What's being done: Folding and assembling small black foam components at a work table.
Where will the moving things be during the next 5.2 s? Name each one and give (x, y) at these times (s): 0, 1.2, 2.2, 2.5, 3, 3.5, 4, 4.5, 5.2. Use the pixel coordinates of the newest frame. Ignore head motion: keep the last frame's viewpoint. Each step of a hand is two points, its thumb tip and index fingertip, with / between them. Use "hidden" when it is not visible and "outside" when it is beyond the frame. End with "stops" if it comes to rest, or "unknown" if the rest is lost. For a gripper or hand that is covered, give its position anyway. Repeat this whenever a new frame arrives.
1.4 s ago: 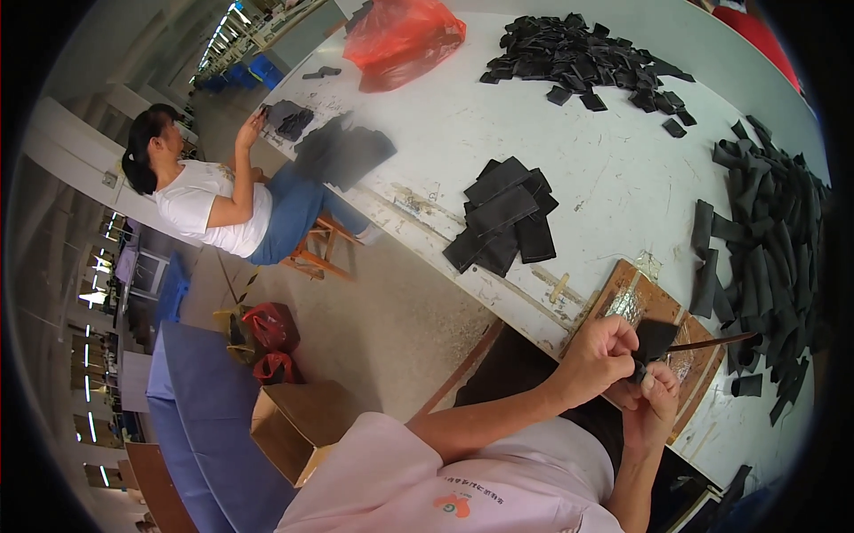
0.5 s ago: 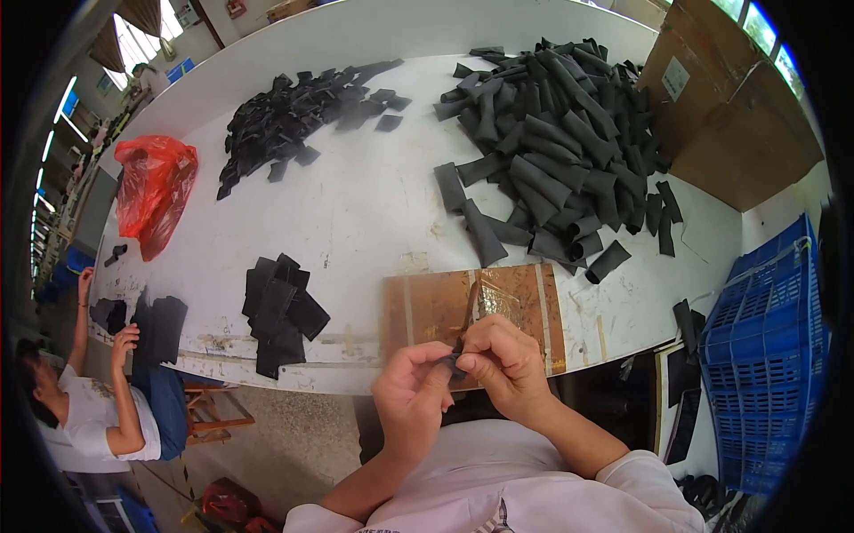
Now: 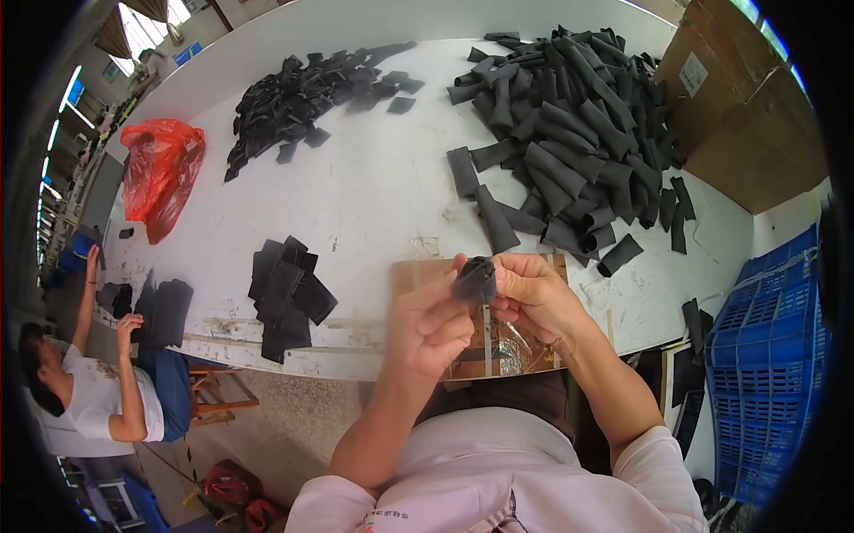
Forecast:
black fabric sleeve: (475, 280) (471, 285) (494, 290) (461, 287) (496, 269) hidden hidden hidden hidden
black fabric sleeve: (315, 298) (315, 298) (315, 298) (315, 298) (315, 298) (302, 291) (423, 338) (429, 353) (409, 340)
left hand: (444, 279)/(459, 251) (484, 290)/(489, 270) (502, 288)/(504, 274) (413, 276)/(432, 266) (440, 276)/(447, 270) (317, 305)/(307, 304) (391, 373)/(389, 364) (403, 361)/(410, 355) (439, 363)/(434, 357)
right hand: (495, 263)/(497, 285) (477, 310)/(487, 290) (482, 309)/(490, 300) (475, 316)/(500, 304) (506, 292)/(511, 295) (475, 335)/(469, 348) (416, 341)/(414, 343) (451, 355)/(445, 340) (440, 372)/(447, 349)

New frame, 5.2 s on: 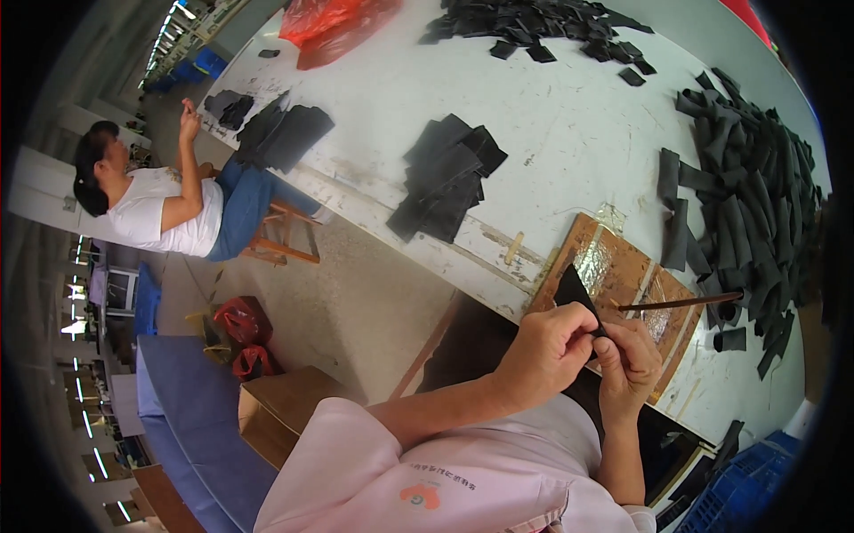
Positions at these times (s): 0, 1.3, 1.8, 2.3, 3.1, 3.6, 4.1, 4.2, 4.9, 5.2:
black fabric sleeve: (576, 298) (639, 335) (653, 350) (682, 207) (696, 294) (685, 294) (687, 308) (700, 305) (678, 298) (671, 305)
left hand: (588, 336)/(589, 329) (616, 351)/(634, 325) (645, 343)/(648, 319) (713, 251)/(718, 242) (678, 281)/(681, 263) (660, 266)/(672, 255) (672, 296)/(690, 279) (673, 297)/(685, 286) (685, 310)/(688, 306) (691, 319)/(692, 309)
right hand: (587, 346)/(603, 328) (647, 346)/(642, 349) (671, 345)/(667, 351) (713, 273)/(710, 250) (693, 276)/(683, 274) (693, 275)/(681, 295) (685, 283)/(676, 285) (690, 309)/(696, 291) (646, 309)/(652, 308) (642, 316)/(644, 310)

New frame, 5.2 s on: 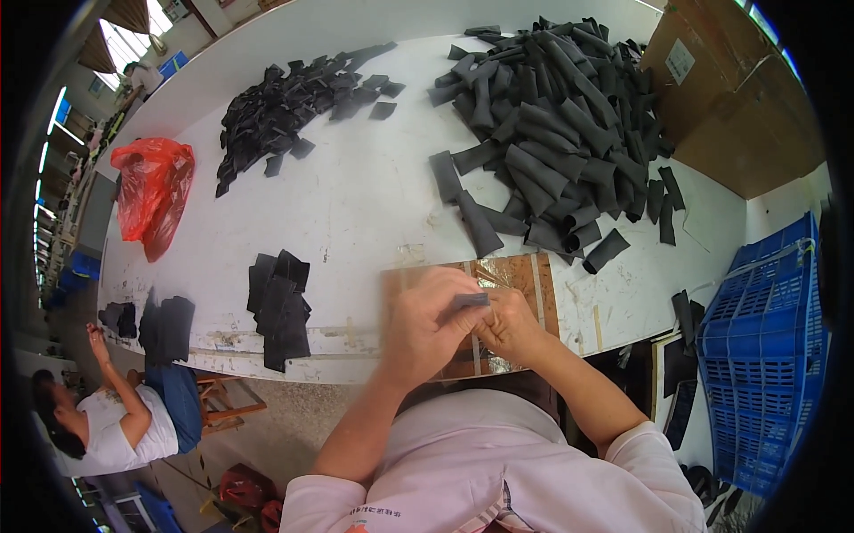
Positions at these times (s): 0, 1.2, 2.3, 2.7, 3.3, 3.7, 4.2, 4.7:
black fabric sleeve: hidden (279, 317) (424, 331) (421, 328) (401, 347) (393, 340) (406, 348) (418, 362)
left hand: (487, 305)/(485, 295) (294, 319)/(266, 313) (383, 371)/(390, 347) (400, 362)/(394, 357) (406, 362)/(400, 361) (388, 372)/(383, 346) (392, 363)/(386, 338) (411, 351)/(402, 338)
right hand: (463, 319)/(466, 312) (569, 216)/(536, 235) (420, 322)/(414, 322) (415, 334)/(429, 340) (413, 362)/(413, 352) (410, 356)/(410, 355) (412, 340)/(415, 353) (422, 356)/(427, 349)

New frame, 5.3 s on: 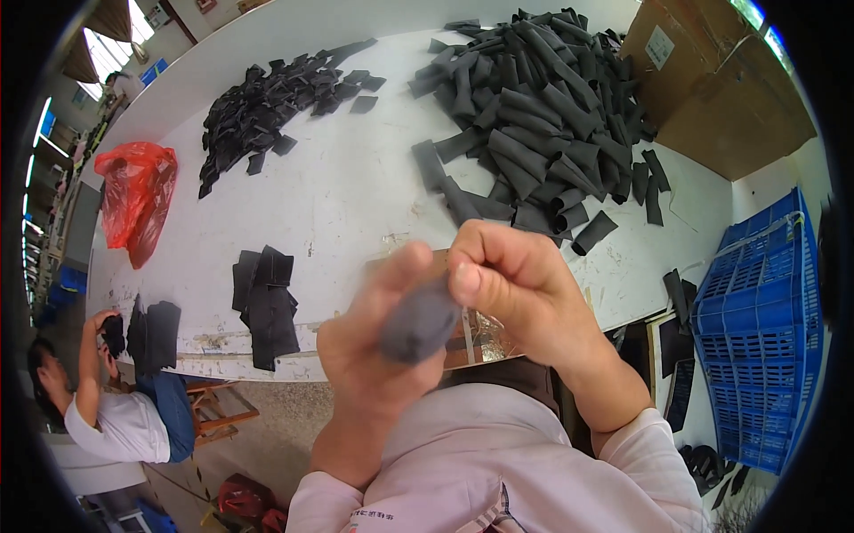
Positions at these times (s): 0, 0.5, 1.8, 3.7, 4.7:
black fabric sleeve: (420, 320) (478, 291) (436, 285) hidden hidden
black fabric sleeve: hidden hidden hidden (334, 310) (406, 317)
left hand: (386, 298)/(424, 263) (444, 295)/(444, 258) (435, 289)/(432, 272) (315, 328)/(308, 327) (370, 355)/(378, 342)
right hand: (450, 280)/(462, 293) (451, 262)/(454, 285) (449, 311)/(467, 298) (408, 342)/(412, 354) (405, 311)/(397, 313)

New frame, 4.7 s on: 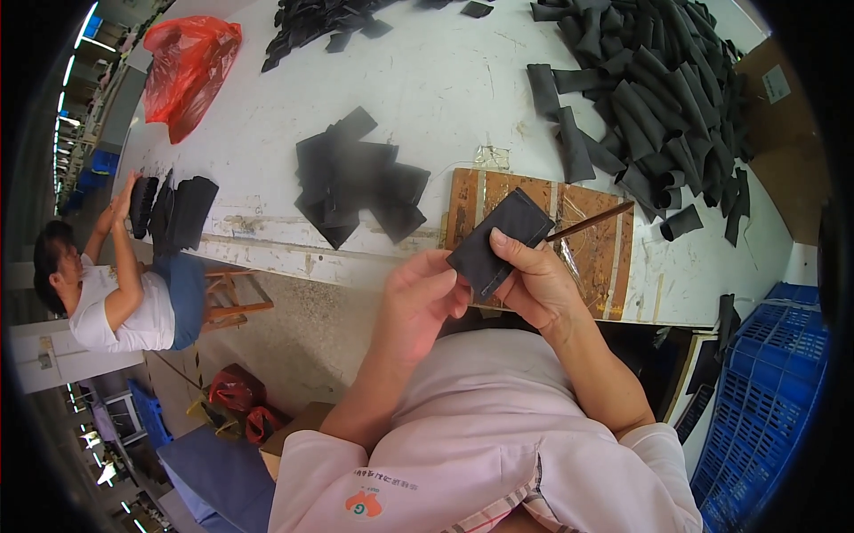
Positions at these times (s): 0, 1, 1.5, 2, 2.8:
black fabric sleeve: (499, 240) (467, 244) (465, 272) (484, 247) (550, 284)
left hand: (446, 273)/(458, 260) (466, 276)/(462, 266) (455, 272)/(446, 249) (461, 260)/(462, 247) (537, 267)/(543, 254)
right hand: (499, 233)/(486, 232) (472, 289)/(479, 265) (480, 277)/(483, 268) (490, 257)/(492, 270) (565, 273)/(576, 274)

